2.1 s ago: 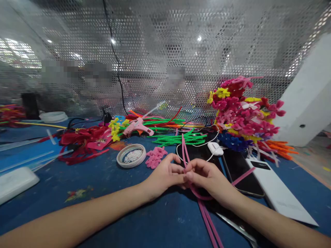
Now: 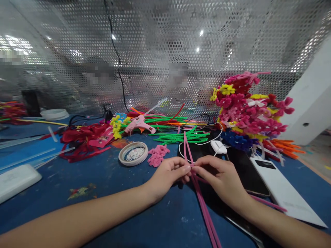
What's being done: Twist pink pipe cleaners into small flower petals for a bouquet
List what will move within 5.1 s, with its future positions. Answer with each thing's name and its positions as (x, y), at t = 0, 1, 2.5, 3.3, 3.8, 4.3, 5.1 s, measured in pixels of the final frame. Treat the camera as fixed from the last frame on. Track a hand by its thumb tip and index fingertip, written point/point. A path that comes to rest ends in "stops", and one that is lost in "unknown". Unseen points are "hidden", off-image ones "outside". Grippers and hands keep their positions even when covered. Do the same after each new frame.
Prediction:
pink pipe cleaner with twisted petal end: (192, 167) (193, 170) (191, 171) (192, 175) (192, 176) (183, 162) (183, 180)
left hand: (194, 168)/(189, 172) (194, 169)/(189, 172) (194, 169)/(189, 171) (191, 172)/(189, 176) (187, 178)/(189, 182) (179, 151)/(176, 157) (179, 151)/(176, 153)
right hand: (194, 168)/(193, 170) (198, 172)/(191, 168) (197, 176)/(190, 180) (194, 171)/(196, 171) (196, 176)/(196, 178) (194, 180)/(188, 179) (193, 178)/(195, 210)

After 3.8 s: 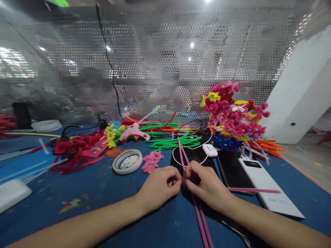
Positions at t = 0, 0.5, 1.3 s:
pink pipe cleaner with twisted petal end: (184, 180) (175, 167) (176, 185)
left hand: (180, 183)/(182, 187) (171, 157)/(168, 163) (171, 157)/(169, 159)
right hand: (188, 180)/(188, 182) (186, 184)/(180, 183) (183, 182)/(187, 213)

